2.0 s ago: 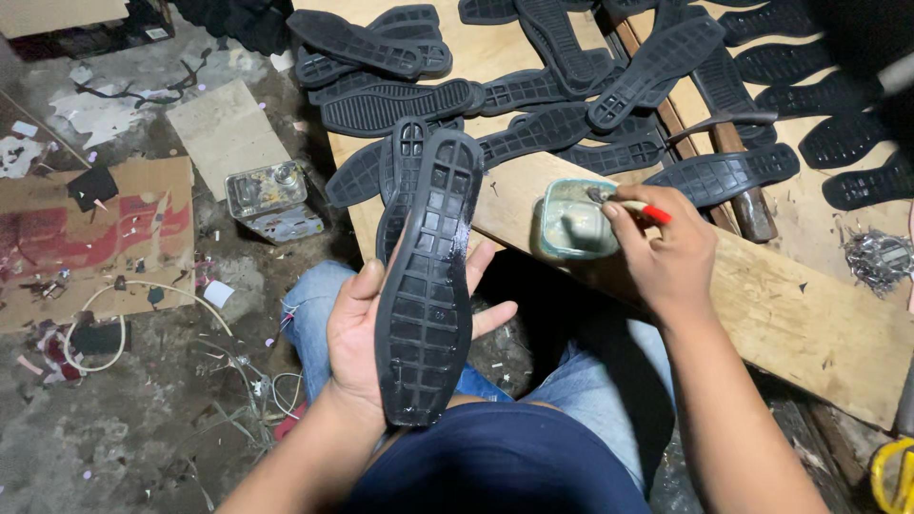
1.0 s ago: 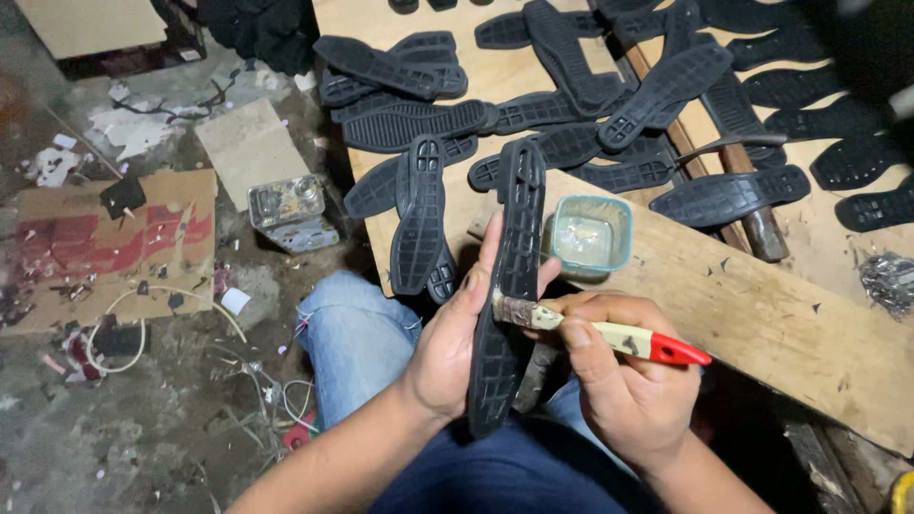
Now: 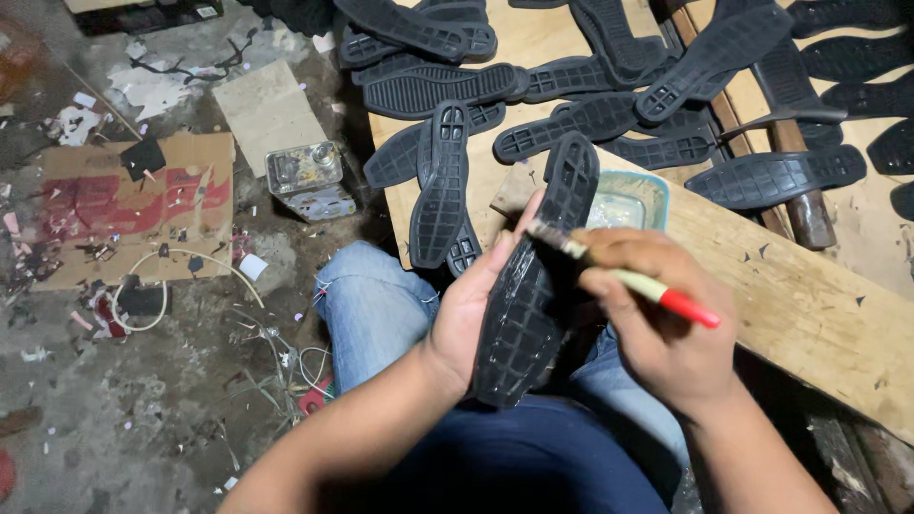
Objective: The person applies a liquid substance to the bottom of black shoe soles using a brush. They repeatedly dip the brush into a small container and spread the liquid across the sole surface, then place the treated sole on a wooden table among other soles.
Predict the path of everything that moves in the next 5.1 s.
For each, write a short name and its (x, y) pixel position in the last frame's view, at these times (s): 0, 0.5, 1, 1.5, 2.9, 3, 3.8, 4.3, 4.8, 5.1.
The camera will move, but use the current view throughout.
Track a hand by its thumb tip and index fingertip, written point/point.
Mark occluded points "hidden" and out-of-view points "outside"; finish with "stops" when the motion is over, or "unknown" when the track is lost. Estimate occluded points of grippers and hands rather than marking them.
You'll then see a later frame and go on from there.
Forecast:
black rubber shoe sole: (536, 271) (508, 249) (499, 283) (498, 286) (492, 325) (492, 325) (477, 339) (459, 332) (452, 333) (459, 339)
cream brush with red tip: (617, 271) (655, 412) (638, 270) (658, 292) (666, 258) (643, 269) (658, 262) (685, 265) (623, 308) (670, 279)
left hand: (505, 234)/(545, 194) (461, 208)/(511, 167) (447, 236)/(520, 200) (463, 260)/(518, 212) (493, 268)/(533, 220) (496, 266)/(534, 216) (482, 282)/(533, 242) (459, 277)/(515, 241) (441, 277)/(506, 244) (461, 283)/(519, 250)
right hand: (586, 283)/(599, 260) (615, 408)/(622, 385) (645, 266)/(624, 256) (699, 269)/(661, 274) (646, 265)/(662, 244) (617, 273)/(638, 253) (634, 251)/(656, 242) (656, 266)/(674, 247) (601, 311)/(616, 294) (637, 285)/(659, 266)

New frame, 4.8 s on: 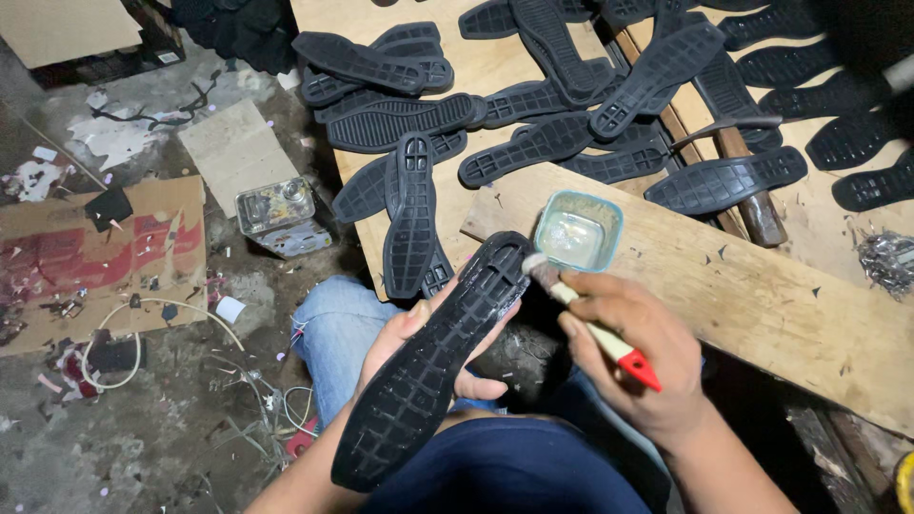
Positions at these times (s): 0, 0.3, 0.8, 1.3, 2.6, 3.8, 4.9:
black rubber shoe sole: (431, 361) (438, 367) (432, 342) (446, 348) (473, 251) (452, 268) (457, 301)
cream brush with red tip: (591, 323) (633, 290) (626, 276) (589, 285) (498, 404) (576, 343) (590, 396)
left hand: (416, 306)/(477, 267) (435, 311)/(490, 273) (383, 286)/(475, 271) (405, 311)/(490, 271) (415, 218)/(491, 208) (352, 240)/(482, 214) (356, 275)/(483, 250)
right hand: (571, 328)/(583, 311) (603, 298)/(621, 279) (608, 279)/(616, 261) (573, 298)/(578, 280) (492, 430)/(476, 404) (555, 350)/(558, 323) (552, 390)/(556, 371)

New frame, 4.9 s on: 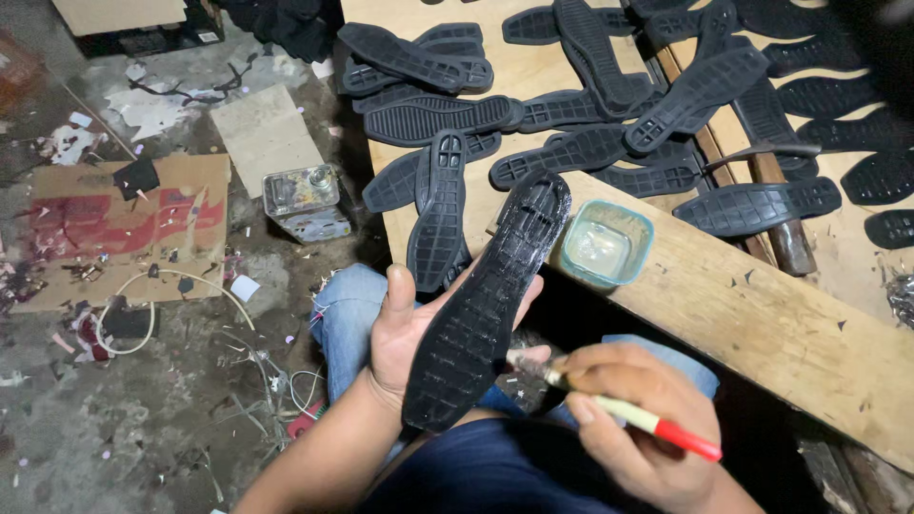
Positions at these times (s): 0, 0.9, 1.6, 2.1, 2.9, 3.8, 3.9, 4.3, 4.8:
black rubber shoe sole: (484, 300) (449, 324) (496, 335) (494, 333) (490, 280) (511, 264) (515, 282) (521, 332) (508, 362)
cream brush with red tip: (614, 405) (612, 240) (641, 312) (649, 297) (590, 389) (528, 442) (541, 468) (664, 268) (756, 245)
left hand: (390, 264)/(513, 252) (352, 291)/(473, 275) (405, 312)/(515, 273) (400, 294)/(522, 275) (394, 223)/(512, 212) (435, 215)/(528, 192) (437, 218)/(534, 197) (424, 268)/(557, 256) (384, 294)/(531, 293)
right hand: (576, 396)/(582, 377) (596, 254)/(609, 238) (619, 318)/(619, 301) (618, 308)/(627, 287) (551, 394)/(558, 360) (502, 450)/(495, 422) (493, 466)/(490, 446) (633, 269)/(645, 241) (714, 240)/(723, 218)

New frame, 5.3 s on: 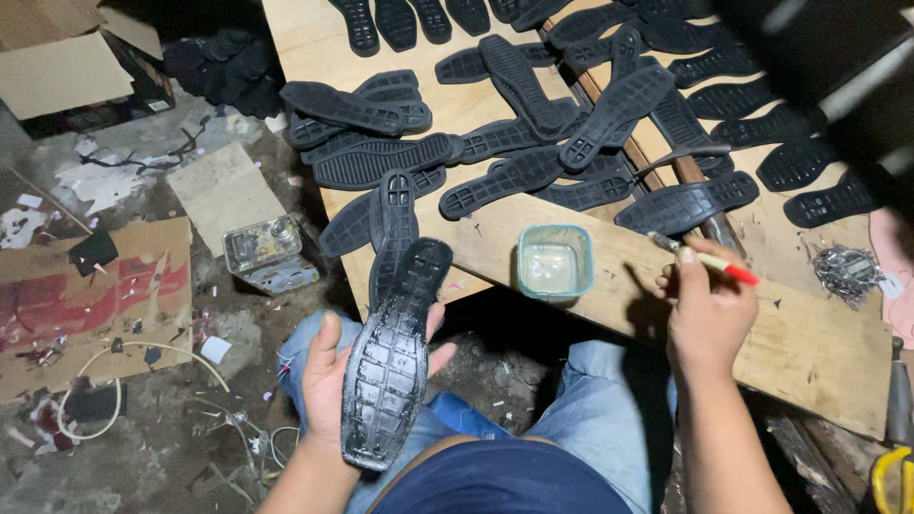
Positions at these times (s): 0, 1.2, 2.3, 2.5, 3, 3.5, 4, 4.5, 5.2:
black rubber shoe sole: (394, 354) (307, 31) (316, 21) (325, 47) stops
cream brush with red tip: (703, 260) (682, 265) (696, 282) (683, 266) (673, 252) (556, 254) (613, 247) (635, 254) (601, 303)
black rubber shoe sole: (394, 243) (394, 243) (394, 243) (394, 243) (394, 243) (394, 243) (398, 245) (358, 287) (387, 437)
left hand: (324, 314)/(417, 298) outside (320, 29)/(319, 38) (345, 137)/(327, 119) (474, 333)/(452, 277) (524, 318)/(491, 271) (435, 299)/(402, 259) (353, 314)/(293, 278) (376, 368)/(429, 347)
right hand: (686, 254)/(690, 243) (650, 271)/(679, 254) (659, 294)/(691, 276) (635, 285)/(684, 259) (657, 251)/(660, 239) (547, 265)/(550, 253) (604, 253)/(609, 236) (629, 257)/(629, 244) (607, 284)/(595, 299)

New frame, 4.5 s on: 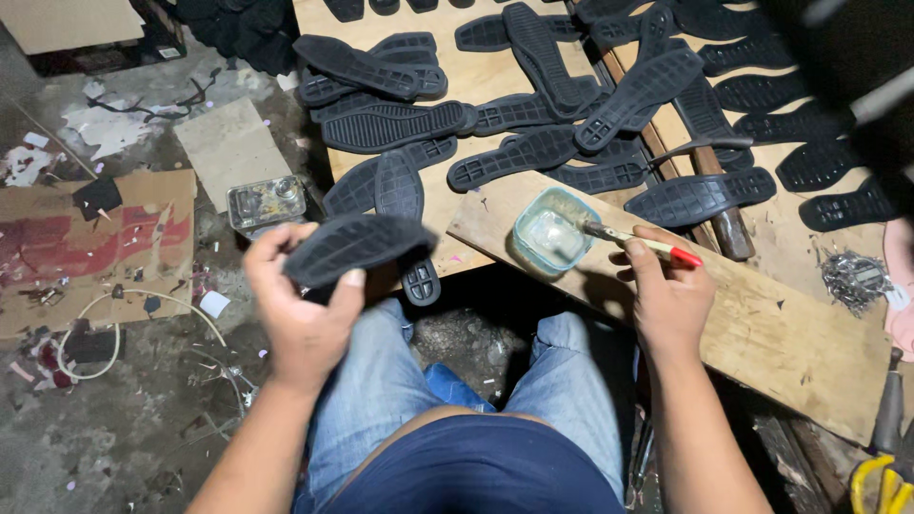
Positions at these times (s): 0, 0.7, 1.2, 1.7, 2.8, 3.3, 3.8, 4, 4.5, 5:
cream brush with red tip: (640, 243) (601, 289) (580, 315) (546, 351) (533, 393) (527, 385) (554, 392) (563, 365) (615, 321) (569, 229)
black rubber shoe sole: (357, 248) (375, 400) (463, 311) (456, 286) (452, 270) (454, 268) (438, 264) (442, 271) (420, 261) (398, 304)
left hand: (350, 276)/(293, 234) (369, 333)/(424, 318) (394, 270)/(452, 219) (390, 260)/(429, 198) (383, 217)/(444, 178) (391, 208)/(456, 181) (376, 206)/(448, 186) (370, 208)/(460, 188) (352, 209)/(426, 181) (324, 259)/(412, 237)
right hand: (634, 245)/(635, 232) (609, 271)/(595, 286) (592, 310)/(577, 288) (536, 357)/(538, 341) (512, 407)/(518, 376) (515, 404)/(510, 377) (541, 407)/(535, 387) (552, 383)/(546, 351) (603, 325)/(609, 304) (552, 247)/(559, 233)

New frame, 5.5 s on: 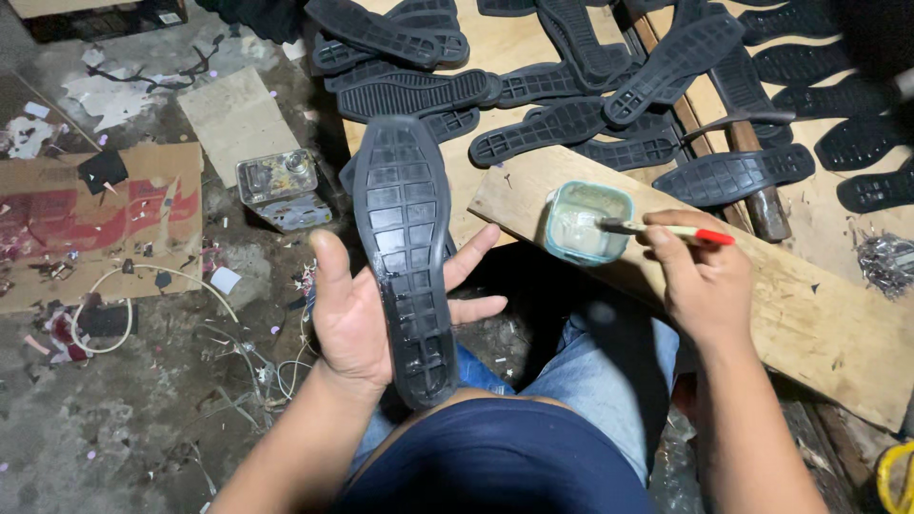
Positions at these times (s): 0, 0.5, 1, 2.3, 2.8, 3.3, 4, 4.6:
cream brush with red tip: (665, 231) (660, 276) (592, 310) (593, 376) (572, 367) (548, 403) (644, 223) (603, 214)
black rubber shoe sole: (408, 261) (474, 289) (478, 286) (437, 229) (449, 223) (424, 205) (393, 273) (398, 329)
left hand: (306, 239)/(433, 207) (398, 254)/(513, 239) (402, 259)/(501, 232) (365, 183)/(440, 147) (371, 179)/(462, 148) (339, 174)/(436, 130) (321, 216)/(433, 177) (339, 257)/(435, 228)
right hand: (655, 236)/(651, 224) (653, 287)/(646, 261) (560, 314)/(563, 305) (570, 384)/(570, 349) (551, 372)/(553, 346) (526, 392)/(532, 370) (625, 229)/(635, 213) (593, 226)/(596, 212)

